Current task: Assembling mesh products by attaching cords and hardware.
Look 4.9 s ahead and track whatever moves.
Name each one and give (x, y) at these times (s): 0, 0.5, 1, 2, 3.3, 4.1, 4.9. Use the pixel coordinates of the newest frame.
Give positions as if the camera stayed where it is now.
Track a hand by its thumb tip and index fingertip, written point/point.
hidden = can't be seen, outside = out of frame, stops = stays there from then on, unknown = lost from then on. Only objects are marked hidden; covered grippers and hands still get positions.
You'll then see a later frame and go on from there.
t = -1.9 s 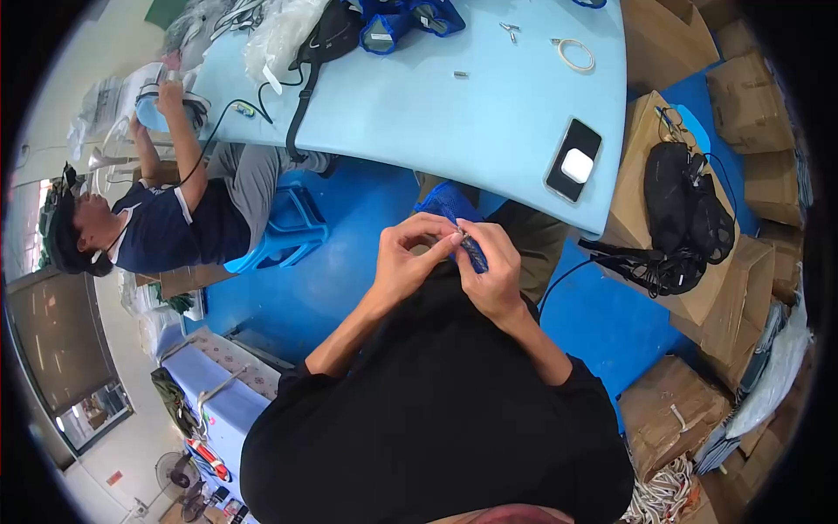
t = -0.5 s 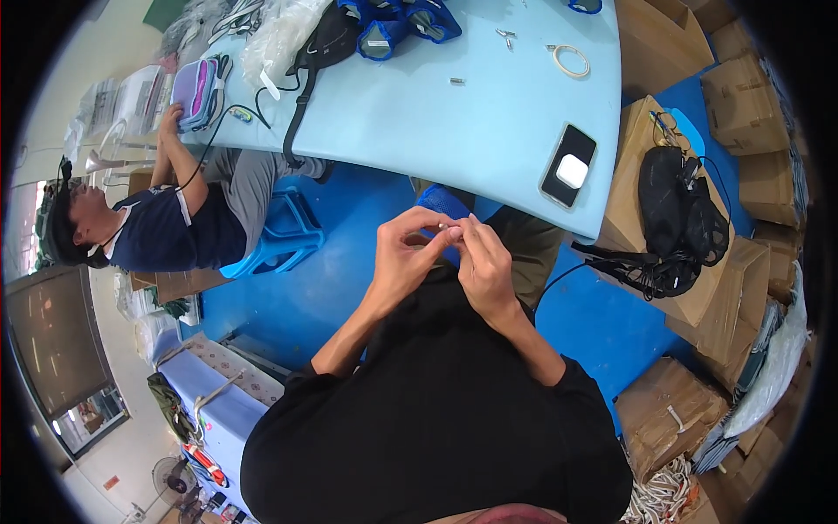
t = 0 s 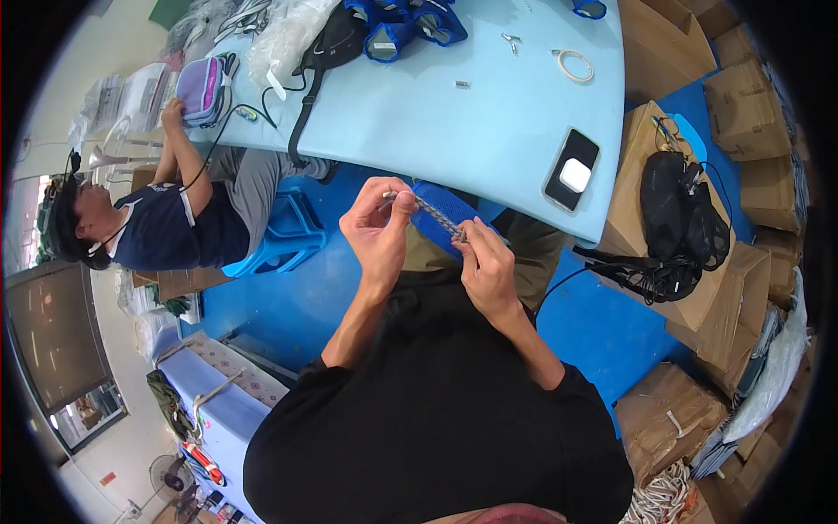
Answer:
blue mesh drawstring pouch: (443, 214) (442, 219) (450, 218) (440, 218) (441, 218) (456, 231) (464, 227)
left hand: (409, 191)/(410, 193) (394, 175)/(396, 178) (447, 199)/(444, 195) (413, 178)/(411, 175) (387, 163)/(402, 172) (428, 187)/(433, 174) (434, 194)/(444, 197)
right hand: (463, 237)/(464, 221) (465, 239)/(471, 223) (462, 238)/(467, 223) (462, 237)/(471, 224) (452, 245)/(463, 233) (453, 258)/(464, 246) (448, 245)/(452, 234)

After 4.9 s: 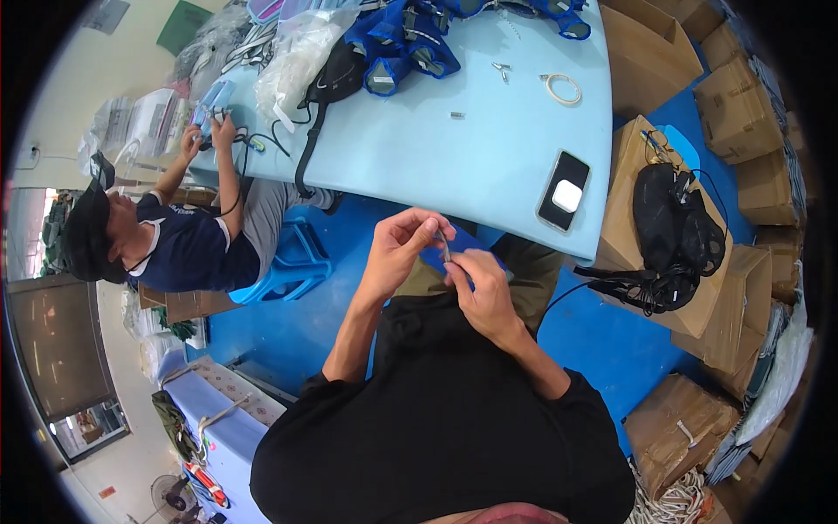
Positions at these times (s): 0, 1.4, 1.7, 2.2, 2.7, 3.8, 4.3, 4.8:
left hand: (434, 221)/(443, 223) (467, 239)/(465, 236) (467, 239)/(474, 232) (465, 239)/(469, 241) (494, 268)/(489, 275) (507, 293)/(503, 288) (500, 290)/(498, 283) (509, 284)/(521, 265)
right hand: (448, 268)/(451, 258) (473, 255)/(469, 261) (467, 261)/(466, 263) (484, 262)/(475, 258) (499, 287)/(496, 279) (516, 287)/(506, 289) (512, 296)/(502, 288) (521, 269)/(519, 261)

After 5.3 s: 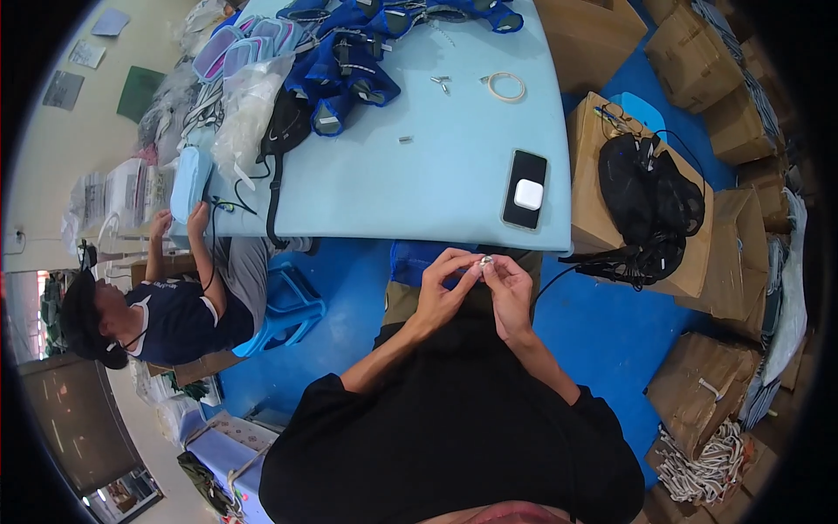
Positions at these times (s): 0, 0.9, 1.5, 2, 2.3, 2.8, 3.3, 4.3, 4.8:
blue mesh drawstring pouch: (422, 263) (415, 261) (422, 260) (416, 261) (423, 261) (410, 264) (397, 268) (392, 271) (399, 281)
left hand: (477, 268)/(482, 254) (469, 269)/(472, 259) (471, 284)/(475, 277) (468, 288)/(471, 279) (480, 281)/(482, 265) (460, 284)/(462, 289) (449, 292)/(451, 294) (446, 303)/(443, 310) (444, 329)/(436, 338)
right hand: (488, 263)/(484, 258) (480, 264)/(474, 261) (484, 281)/(480, 277) (479, 282)/(476, 280) (484, 265)/(481, 263) (476, 257)/(475, 257) (462, 288)/(459, 282) (451, 298)/(458, 309) (463, 329)/(475, 331)

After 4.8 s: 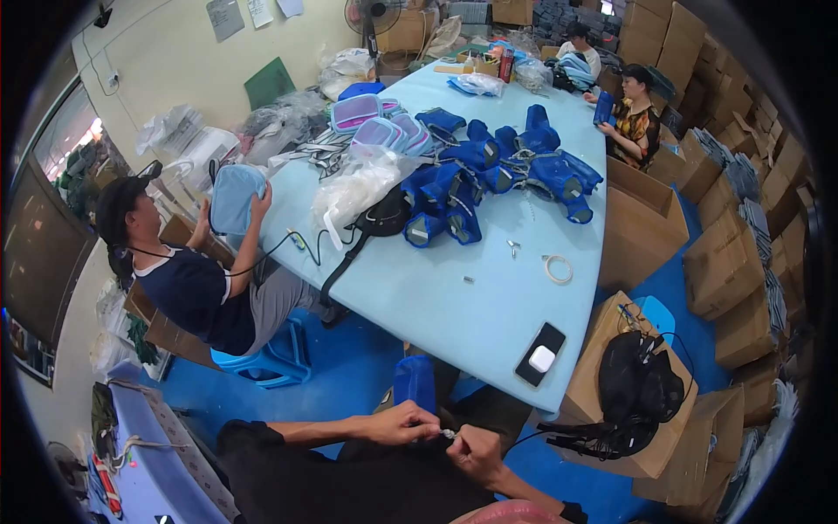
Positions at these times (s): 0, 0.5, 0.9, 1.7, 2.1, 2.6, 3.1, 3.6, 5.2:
blue mesh drawstring pouch: (415, 383) (417, 377) (418, 381) (414, 408) (492, 288) (554, 188) stops
blue mesh drawstring pouch: (462, 219) (462, 219) (462, 219) (462, 219) (462, 219) (462, 219) (462, 219) (462, 219) (487, 300)
left hand: (440, 432)/(426, 438) (442, 437)/(440, 433) (436, 448)/(436, 447) (444, 371)/(441, 376) (528, 190)/(530, 202) (548, 243)/(561, 231) (436, 297)/(444, 293) (436, 305)/(445, 295) (439, 306)/(435, 289)
right hand: (453, 439)/(461, 444) (451, 426)/(444, 441) (446, 448)/(446, 464) (480, 422)/(484, 429) (487, 407)/(485, 412) (491, 403)/(485, 408) (492, 405)/(488, 411) (452, 371)/(449, 370) (516, 344)/(512, 331)

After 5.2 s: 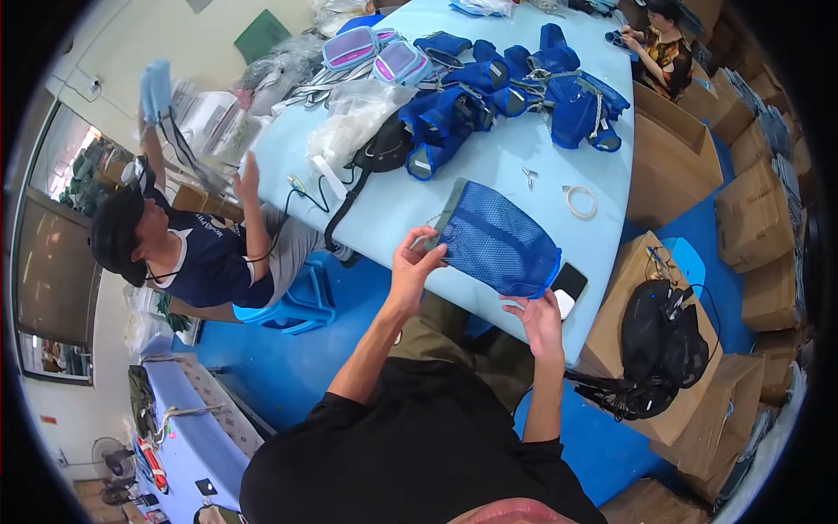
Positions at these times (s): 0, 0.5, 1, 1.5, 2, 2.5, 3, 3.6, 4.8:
blue mesh drawstring pouch: (498, 240) (493, 250) (494, 239) (456, 223) (465, 207) (487, 207) (500, 222) (533, 262) (547, 284)
left hand: (444, 247)/(439, 229) (457, 286)/(457, 265) (457, 281)/(451, 269) (459, 278)/(457, 285) (455, 304)/(461, 316) (440, 286)/(449, 296) (450, 271)/(453, 279) (434, 268)/(439, 277) (411, 286)/(416, 283)
right hand: (531, 290)/(527, 275) (473, 295)/(492, 257) (477, 276)/(486, 238) (463, 252)/(464, 216) (506, 210)/(503, 201) (525, 213)/(522, 200) (534, 228)/(525, 207) (564, 272)/(554, 236) (575, 284)/(560, 263)

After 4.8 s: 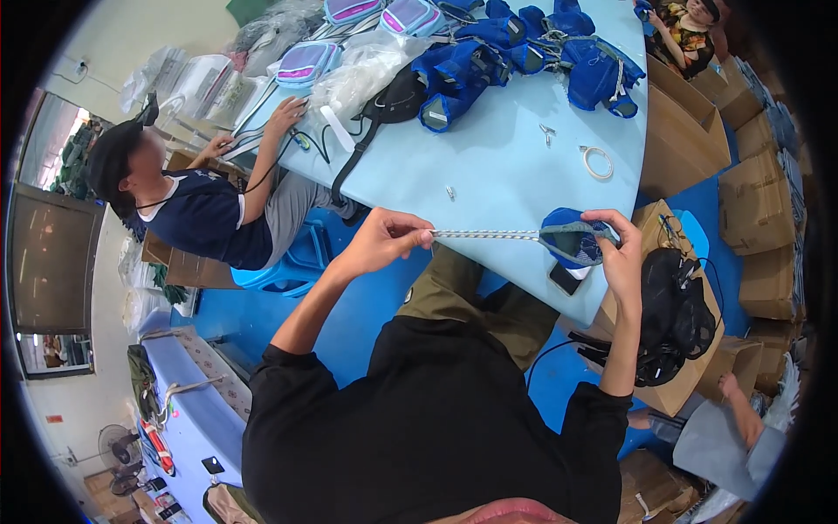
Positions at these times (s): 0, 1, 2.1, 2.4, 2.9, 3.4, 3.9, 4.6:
blue mesh drawstring pouch: (574, 238) (529, 295) (494, 322) (454, 331) (468, 315) (473, 315) (473, 319) (464, 331)
left hand: (431, 238)/(435, 235) (372, 228)/(379, 227) (385, 229)/(393, 229) (410, 234)/(421, 233) (453, 232)/(463, 230) (498, 268)/(502, 262) (495, 284)/(496, 278) (461, 269)/(461, 264)
right hand: (598, 241)/(585, 219) (528, 319)/(537, 319) (495, 357)/(503, 325) (480, 366)/(494, 314) (505, 311)/(515, 292) (505, 277)/(498, 278) (500, 282)/(490, 290) (486, 312)/(477, 318)

